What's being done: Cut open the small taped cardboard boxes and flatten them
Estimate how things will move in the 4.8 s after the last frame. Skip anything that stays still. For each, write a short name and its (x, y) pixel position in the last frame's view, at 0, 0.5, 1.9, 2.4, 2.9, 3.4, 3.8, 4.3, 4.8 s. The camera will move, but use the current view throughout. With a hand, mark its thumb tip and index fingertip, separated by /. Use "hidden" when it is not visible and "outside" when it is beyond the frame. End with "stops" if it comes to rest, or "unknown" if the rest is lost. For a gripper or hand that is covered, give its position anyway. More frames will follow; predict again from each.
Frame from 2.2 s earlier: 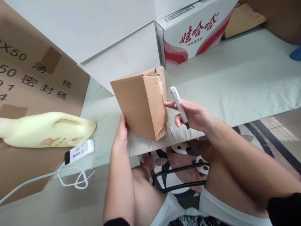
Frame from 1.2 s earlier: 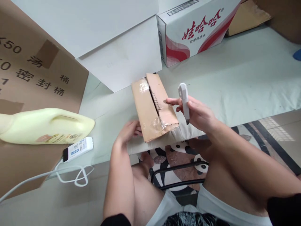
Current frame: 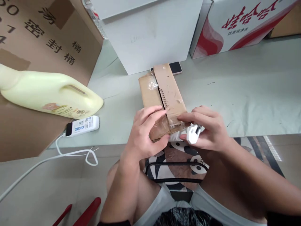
small brown taped cardboard box: (163, 100) (163, 102) (168, 100) (168, 99) (168, 95) (174, 104) (164, 132) (160, 132) (158, 132)
white utility knife: (194, 133) (213, 119) (212, 104) (207, 112) (201, 116) (216, 102) (200, 111) (196, 112) (199, 109)
left hand: (168, 133)/(168, 112) (168, 129)/(171, 111) (172, 126)/(176, 113) (171, 125)/(173, 112) (168, 123)/(172, 114) (178, 140)/(181, 121) (176, 136)/(188, 130) (173, 145)/(192, 126) (184, 135)/(187, 122)
right hand: (178, 134)/(177, 124) (182, 117)/(188, 126) (194, 108)/(192, 112) (192, 110)/(188, 116) (189, 113)/(184, 119) (201, 102)/(195, 108) (187, 120)/(182, 121) (187, 119)/(182, 122) (194, 112)/(186, 118)

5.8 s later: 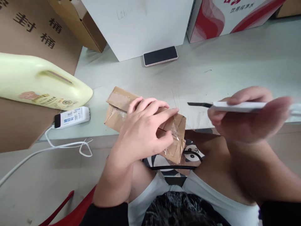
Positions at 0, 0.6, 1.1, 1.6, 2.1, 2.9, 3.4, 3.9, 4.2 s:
white utility knife: hidden (228, 144) (231, 148) (237, 148) (242, 130) (233, 161) (224, 170) stops
left hand: (167, 128)/(176, 114) (166, 129)/(177, 113) (165, 128)/(177, 113) (166, 127)/(177, 112) (165, 127)/(178, 111) (160, 118)/(178, 112) stops

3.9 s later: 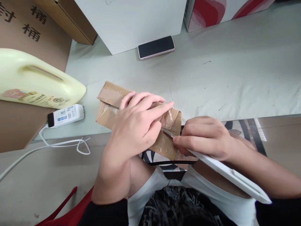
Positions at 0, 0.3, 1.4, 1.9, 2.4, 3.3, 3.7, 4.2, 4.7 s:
small brown taped cardboard box: (140, 121) (140, 120) (140, 120) (141, 121) (140, 122) (140, 121) (139, 120) (138, 121) (135, 131)
white utility knife: (221, 168) (221, 167) (229, 166) (238, 171) (238, 159) (238, 156) (250, 113) (198, 88) (185, 91)
left hand: (153, 116)/(172, 106) (153, 116)/(172, 106) (159, 117)/(173, 106) (160, 117)/(173, 106) (161, 117)/(173, 106) (161, 114)/(174, 106) (161, 113)/(169, 102) (158, 107)/(164, 100) (121, 99)/(112, 92)
right hand: (178, 140)/(178, 146) (181, 140)/(177, 146) (178, 137)/(178, 143) (187, 140)/(189, 151) (192, 140)/(192, 145) (183, 136)/(187, 144) (206, 100)/(208, 103) (190, 95)/(190, 88) (185, 95)/(187, 88)

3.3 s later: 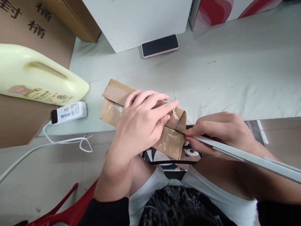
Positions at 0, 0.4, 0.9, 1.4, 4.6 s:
small brown taped cardboard box: (144, 119) (143, 118) (143, 119) (139, 129) hidden
white utility knife: (245, 156) (257, 113) (201, 88) (188, 90) hidden
left hand: (165, 113)/(178, 104) (165, 111)/(174, 101) (163, 105)/(169, 98) (126, 96)/(118, 89) unknown
right hand: (187, 136)/(191, 143) (212, 100)/(214, 102) (193, 95)/(193, 88) (188, 94)/(190, 87) unknown

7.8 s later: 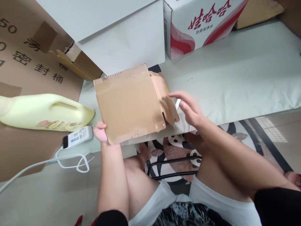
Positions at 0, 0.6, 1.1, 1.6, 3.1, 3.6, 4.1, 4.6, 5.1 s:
small brown taped cardboard box: (134, 104) (144, 120) (144, 114) (152, 104) outside stops
small brown cardboard box with open tabbed flaps: (81, 63) (81, 63) (81, 63) (81, 63) (81, 63) (81, 63) (79, 62) (86, 74) (136, 120)
left hand: (103, 122)/(109, 109) (107, 128)/(119, 112) (107, 124)/(115, 109) (124, 116)/(124, 113) (119, 104)/(122, 107) (101, 117)/(107, 119) (101, 116)/(95, 126) (71, 122)/(78, 131) (87, 111)/(96, 107)
right hand: (178, 102)/(166, 98) (181, 102)/(171, 94) (182, 93)/(190, 77) (178, 99)/(179, 99) (270, 18)/(268, 24) (164, 83)/(164, 82) (72, 77)/(69, 75) (80, 83)/(80, 83) (149, 121)/(150, 135)

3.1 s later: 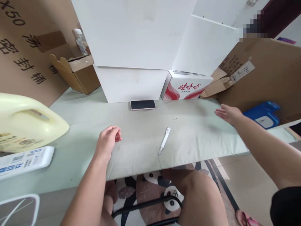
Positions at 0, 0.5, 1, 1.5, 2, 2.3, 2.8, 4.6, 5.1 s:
small brown cardboard box with open tabbed flaps: (79, 74) (79, 74) (81, 76) (84, 88) (129, 149) (127, 153) (137, 138) (139, 132) (135, 135)
left hand: (119, 129)/(119, 132) (97, 141)/(101, 144) (90, 138)/(78, 151) (50, 141)/(52, 155) (88, 134)/(97, 129) (89, 132)/(90, 131) (97, 137)/(96, 134) (121, 131)/(120, 128) (123, 137)/(130, 129)
right hand: (219, 102)/(219, 104) (164, 120)/(164, 119) (68, 87)/(66, 84) (80, 98)/(79, 97) (159, 155)/(154, 170) (165, 173)/(162, 169) (168, 154)/(169, 145) (158, 164)/(150, 153) (162, 141)/(163, 136)

